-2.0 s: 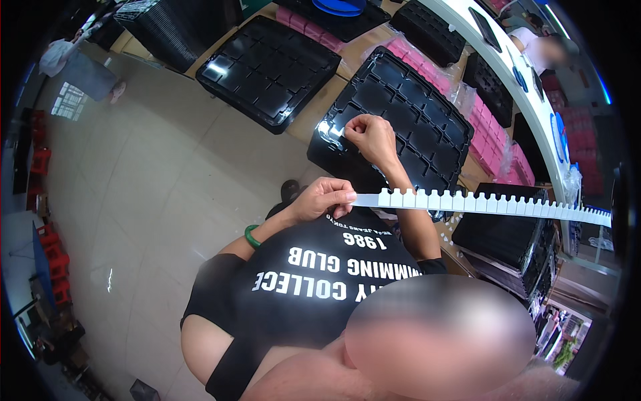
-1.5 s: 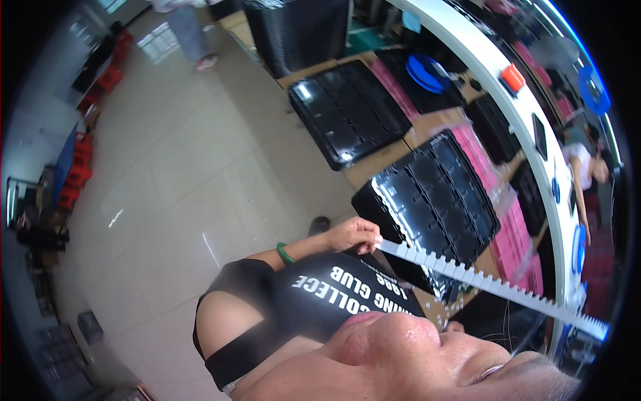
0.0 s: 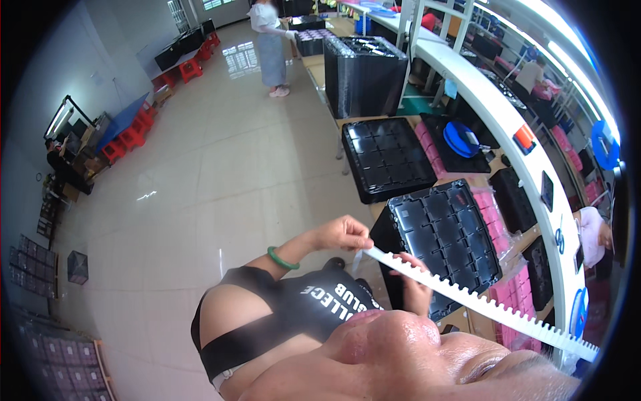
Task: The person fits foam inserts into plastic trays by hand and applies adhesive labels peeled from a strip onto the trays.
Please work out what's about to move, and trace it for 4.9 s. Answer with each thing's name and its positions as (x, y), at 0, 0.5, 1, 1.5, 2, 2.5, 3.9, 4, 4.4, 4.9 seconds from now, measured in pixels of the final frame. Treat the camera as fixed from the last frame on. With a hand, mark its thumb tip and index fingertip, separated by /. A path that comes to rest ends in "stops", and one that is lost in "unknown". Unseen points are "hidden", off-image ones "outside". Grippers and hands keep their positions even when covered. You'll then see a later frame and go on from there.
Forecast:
white label strip: (483, 306) (509, 339) (487, 334) (494, 321) (493, 310) (493, 311) (490, 320) (489, 317) (480, 326) (484, 340)
left hand: (369, 246)/(356, 251) (364, 274)/(351, 283) (372, 264)/(363, 268) (377, 257)/(365, 258) (383, 243)/(371, 244) (388, 242)/(377, 243) (385, 259)/(373, 261) (384, 258)/(372, 260) (392, 262)/(382, 264) (377, 275)/(367, 278)
right hand: (405, 269)/(403, 258) (380, 293)/(378, 287) (389, 287)/(389, 285) (466, 207)/(467, 207) (462, 202)/(464, 203) (460, 201)/(462, 202) (468, 212)/(470, 213) (472, 237)/(474, 236) (432, 383)/(435, 379) (397, 293)/(398, 288)

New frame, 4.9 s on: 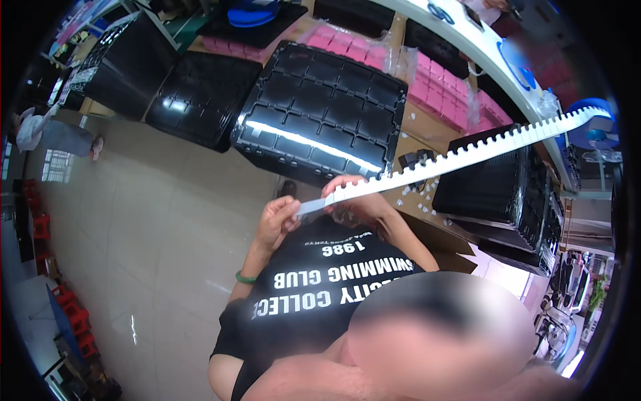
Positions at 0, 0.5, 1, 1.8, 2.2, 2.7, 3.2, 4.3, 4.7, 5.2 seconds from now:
white label strip: (461, 158) (461, 157) (439, 143) (466, 130) (466, 129) (478, 133) (488, 131) (498, 132) stops
left hand: (296, 203)/(291, 215) (304, 199)/(298, 210) (298, 199)/(292, 210) (300, 191)/(294, 202) (302, 190)/(295, 201) (347, 202)/(341, 212) (388, 238)/(401, 205) (301, 145)/(311, 131) (255, 35)/(257, 33) (303, 67)/(308, 63)
right hand: (331, 199)/(326, 192) (401, 93)/(400, 92) (392, 84)/(394, 82) (387, 93)/(389, 93) (390, 94)/(391, 95) (425, 141)/(423, 141) (424, 234)/(423, 227) (407, 174)/(408, 174) (407, 182)/(408, 183) (400, 231)/(400, 233)

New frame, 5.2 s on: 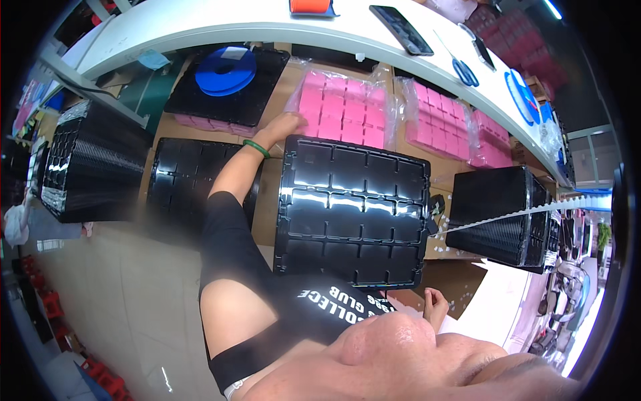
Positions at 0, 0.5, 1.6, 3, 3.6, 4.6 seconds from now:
pink foam insert sheet: (343, 108) (342, 113) (347, 111) (380, 133) (369, 167) (361, 243)
left hand: (300, 130)/(304, 123) (304, 143)/(311, 134) (335, 85)/(337, 82) (345, 127)/(357, 117) (297, 155)/(307, 151) (268, 270)/(278, 264)
right hand: (428, 291)/(428, 291) (419, 286)/(419, 285) (452, 238)/(454, 233) (416, 150)/(414, 138) (422, 178)/(422, 170) (409, 277)/(407, 269)

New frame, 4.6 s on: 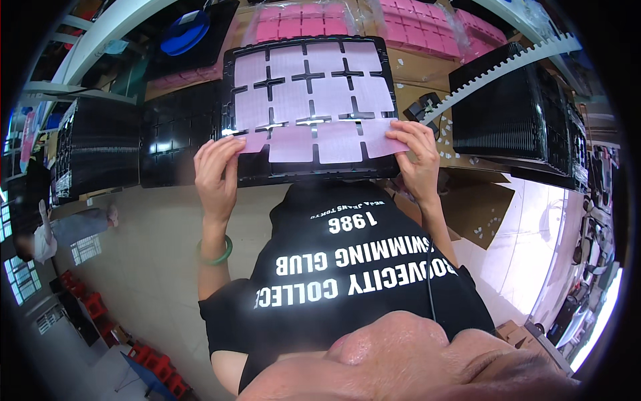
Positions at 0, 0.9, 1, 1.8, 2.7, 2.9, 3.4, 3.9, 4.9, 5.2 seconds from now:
left hand: (237, 153)/(243, 144) (240, 168)/(244, 160) (241, 173)/(245, 165) (295, 170)/(304, 156) (247, 155)/(244, 141) (238, 169)/(214, 145) (252, 137)/(220, 121) (254, 69)/(238, 58) (242, 150)/(208, 130) (252, 168)/(216, 140)
right hand: (400, 148)/(392, 136) (394, 158)/(388, 149) (396, 159)/(388, 151) (405, 168)/(396, 159) (384, 157)/(387, 136) (380, 158)/(405, 119) (376, 135)/(407, 91) (362, 59)/(394, 34) (372, 151)/(398, 109) (374, 167)/(402, 115)

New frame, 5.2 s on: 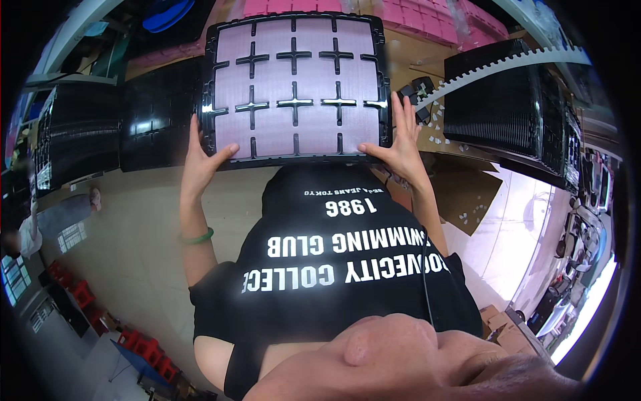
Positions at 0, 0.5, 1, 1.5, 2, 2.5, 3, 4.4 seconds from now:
white label strip: (496, 66) (496, 66) (496, 66) (496, 66) (496, 66) (496, 66) (496, 66) (470, 107)
black plastic tray: (294, 86) (297, 87) (300, 86) (293, 86) (293, 86) (139, 125) hidden hidden
pink foam insert sheet: (294, 86) (297, 87) (301, 86) (294, 86) (294, 85) (147, 115) hidden hidden
left hand: (234, 148)/(195, 119) (219, 67)/(184, 55) (245, 33)/(217, 16) (218, 59)/(184, 47) (238, 139)/(203, 120) (65, 199)/(62, 178) (189, 124)/(188, 120) (393, 174)/(396, 187)
right hand: (362, 148)/(395, 96) (369, 71)/(405, 33) (351, 34)/(385, 7) (377, 55)/(406, 31) (365, 132)/(395, 80) (385, 111)/(415, 76) (389, 116)/(414, 84) (425, 145)/(398, 136)

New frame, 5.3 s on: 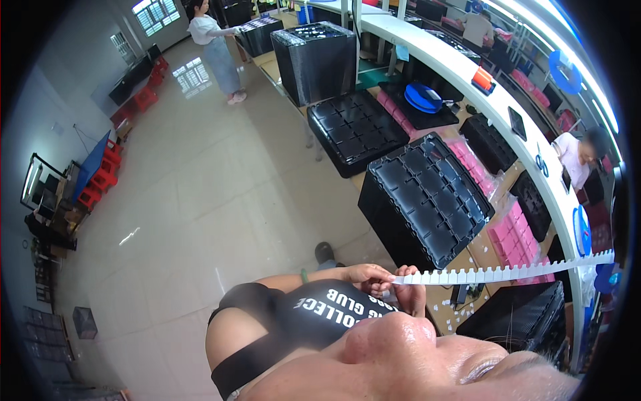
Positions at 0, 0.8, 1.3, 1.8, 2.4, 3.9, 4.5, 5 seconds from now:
white label strip: (506, 274) (509, 282) (505, 280) (504, 280) (503, 276) (501, 277) (525, 277) (517, 280)
left hand: (392, 278)/(384, 287) (405, 296)/(394, 305) (402, 294)/(391, 303) (402, 294)/(391, 305) (404, 286)/(403, 298) (386, 261)/(384, 276) stops
right hand: (413, 275)/(407, 275) (451, 249)/(451, 250) (447, 248)/(449, 248) (446, 245)/(448, 245) (463, 288)/(461, 290) (402, 193)/(404, 190) stops

